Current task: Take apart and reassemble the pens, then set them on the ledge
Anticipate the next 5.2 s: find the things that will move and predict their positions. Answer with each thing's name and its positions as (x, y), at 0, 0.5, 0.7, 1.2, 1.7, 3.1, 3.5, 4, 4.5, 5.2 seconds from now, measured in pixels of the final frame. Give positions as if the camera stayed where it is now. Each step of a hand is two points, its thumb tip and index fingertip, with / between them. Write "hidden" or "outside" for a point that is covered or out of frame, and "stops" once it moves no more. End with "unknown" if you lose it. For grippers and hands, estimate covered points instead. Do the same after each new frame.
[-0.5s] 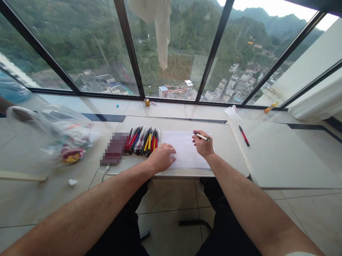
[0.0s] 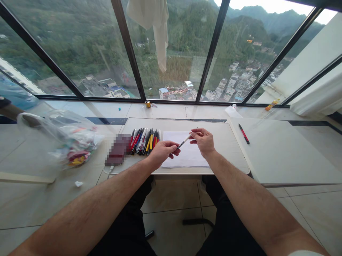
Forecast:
white and black pen: (186, 140) (186, 139) (186, 141) (187, 141) (227, 130) (240, 129) (242, 134) stops
yellow pen barrel: (151, 142) (151, 142) (151, 142) (151, 142) (151, 142) (151, 142) (151, 142) (151, 142) (149, 141) (182, 159)
black pen grip tip: (152, 132) (152, 132) (152, 132) (152, 132) (152, 132) (152, 132) (152, 132) (152, 132) (152, 132) (176, 145)
left hand: (179, 147)/(180, 147) (180, 147)/(179, 146) (180, 149)/(179, 147) (184, 153)/(181, 150) (179, 155)/(177, 155) (176, 158)/(175, 157) (177, 160)/(177, 158) (154, 146)/(154, 149) (142, 139)/(142, 142) (177, 139)/(179, 140)
right hand: (191, 133)/(192, 131) (191, 134)/(193, 133) (190, 134)/(193, 133) (187, 136)/(193, 135) (226, 128)/(227, 127) (241, 131)/(242, 131) (195, 134)/(196, 136) (160, 141)/(163, 142) (151, 146)/(156, 147) (184, 164)/(186, 164)

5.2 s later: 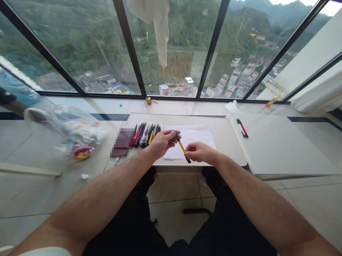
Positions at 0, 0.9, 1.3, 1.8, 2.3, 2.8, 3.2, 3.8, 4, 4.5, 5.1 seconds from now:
black pen grip tip: (177, 137) (177, 135) (175, 133) (175, 134) (176, 137) (176, 135) (176, 136) (177, 134) (177, 136) (170, 128) (177, 129)
left hand: (178, 132)/(180, 133) (178, 129)/(180, 134) (177, 128)/(177, 131) (178, 132)/(174, 133) (179, 132)/(174, 135) (181, 135)/(177, 137) (179, 133)/(175, 136) (179, 132)/(176, 133) (179, 132)/(176, 132) (172, 123)/(168, 125) (178, 125)/(177, 126)
right hand: (184, 156)/(186, 156) (180, 147)/(176, 156) (178, 146)/(178, 151) (179, 148)/(180, 152) (179, 150)/(181, 153) (180, 150)/(183, 152) (180, 150)/(183, 152) (180, 149)/(185, 151) (180, 150)/(185, 151) (181, 149)/(185, 151) (182, 149)/(183, 149)

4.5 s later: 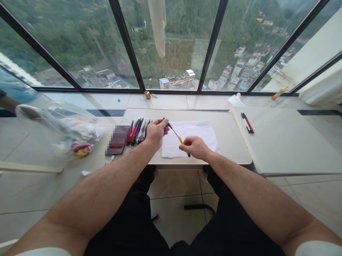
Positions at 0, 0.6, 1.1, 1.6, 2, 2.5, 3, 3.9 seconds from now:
yellow pen barrel: (184, 146) (185, 145) (186, 145) (189, 145) (189, 146) (194, 153) (198, 154) (186, 143)
black pen grip tip: (168, 124) (175, 126) (164, 121) hidden hidden hidden hidden (173, 133)
thin ink refill: (176, 134) (180, 134) (179, 133) (185, 132) (184, 135) (187, 137) (192, 136) (187, 128)
left hand: (170, 119)/(166, 121) (177, 121)/(175, 122) (164, 117)/(164, 119) (176, 131)/(173, 131) (184, 126)/(182, 128) (183, 123)/(181, 127) (182, 131)/(178, 132) (188, 147)/(185, 148)
right hand: (180, 147)/(185, 149) (182, 147)/(183, 147) (183, 146)/(184, 148) (186, 145)/(188, 147) (186, 147)/(186, 147) (188, 141)/(187, 145) (193, 140)/(193, 145) (185, 132)/(184, 134)

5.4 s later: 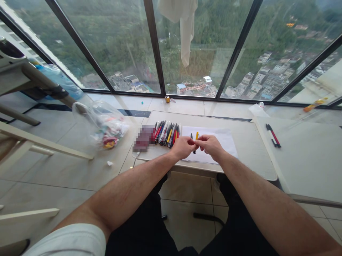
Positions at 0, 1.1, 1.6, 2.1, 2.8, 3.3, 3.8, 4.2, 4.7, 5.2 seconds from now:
yellow pen barrel: (196, 141) (212, 140) (212, 140) (212, 140) (212, 140) (212, 140) (212, 140) (212, 140) (212, 140) (208, 139)
left hand: (200, 146)/(195, 147) (185, 145)/(185, 146) (183, 142)/(183, 143) (182, 138)/(181, 139) (165, 161)/(165, 162) (177, 139)/(175, 139) (185, 122)/(183, 123) (188, 127)/(186, 128) (189, 126)/(186, 128) (192, 137)/(189, 139)
right hand: (195, 143)/(196, 144) (223, 139)/(223, 141) (229, 142)/(228, 142) (233, 144)/(231, 145) (245, 170)/(244, 171) (238, 145)/(236, 144) (228, 125)/(227, 126) (221, 135)/(222, 136) (212, 140)/(216, 144) (208, 144)/(210, 146)

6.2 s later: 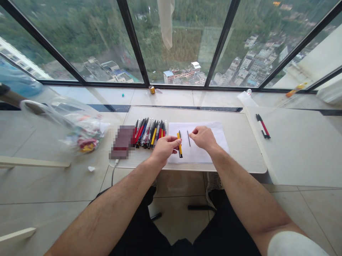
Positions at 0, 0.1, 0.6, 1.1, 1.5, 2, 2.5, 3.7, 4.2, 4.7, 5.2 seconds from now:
yellow pen barrel: (180, 145) (179, 145) (179, 146) (186, 151) (183, 149) (183, 147) (183, 144) (182, 143) (175, 139) (170, 139) (171, 139)
thin ink refill: (189, 138) (189, 138) (190, 136) (203, 129) (202, 129) (196, 132) (191, 134) (190, 136) (183, 126) (178, 124) (178, 125)
left hand: (184, 140)/(181, 142) (184, 140)/(181, 142) (184, 141)/(182, 143) (193, 149)/(191, 147) (191, 147)/(189, 146) (190, 145)/(188, 144) (188, 144)/(187, 143) (187, 143)/(186, 143) (182, 137)/(180, 136) (177, 136)/(175, 136) (178, 137)/(175, 137)
right hand: (191, 134)/(192, 137) (189, 136)/(191, 137) (191, 136)/(191, 138) (203, 127)/(204, 127) (202, 126)/(202, 127) (195, 132)/(195, 133) (192, 134)/(191, 133) (191, 133)/(193, 134) (188, 132)/(187, 132) (180, 137)/(179, 134) (184, 137)/(181, 136)

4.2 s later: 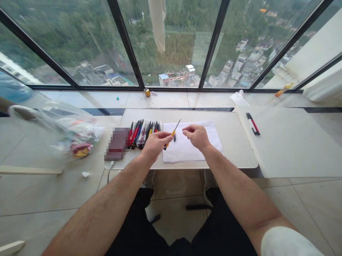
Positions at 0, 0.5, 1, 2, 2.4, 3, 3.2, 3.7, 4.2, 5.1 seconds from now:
yellow pen barrel: (170, 139) (165, 139) (166, 139) (172, 140) (172, 140) (172, 140) (173, 140) (163, 133) (161, 132) (173, 138)
black pen grip tip: (175, 137) (175, 137) (175, 137) (175, 137) (175, 137) (175, 137) (175, 137) (175, 137) (166, 137) (201, 120)
thin ink refill: (177, 126) (172, 125) (172, 126) (181, 131) (181, 131) (181, 133) (181, 133) (170, 122) (168, 122) (182, 131)
left hand: (177, 136)/(175, 136) (172, 136)/(170, 136) (172, 137)/(170, 137) (176, 141)/(175, 141) (175, 141)/(175, 141) (175, 141)/(175, 141) (175, 141)/(175, 141) (168, 133)/(167, 132) (165, 132)/(164, 132) (177, 140)/(176, 140)
right hand: (183, 132)/(182, 132) (175, 138)/(174, 135) (179, 137)/(177, 136) (189, 124)/(192, 121) (189, 124)/(192, 121) (183, 130)/(184, 125) (183, 131)/(184, 125) (179, 132)/(177, 130) (167, 137)/(169, 137) (200, 121)/(201, 120)

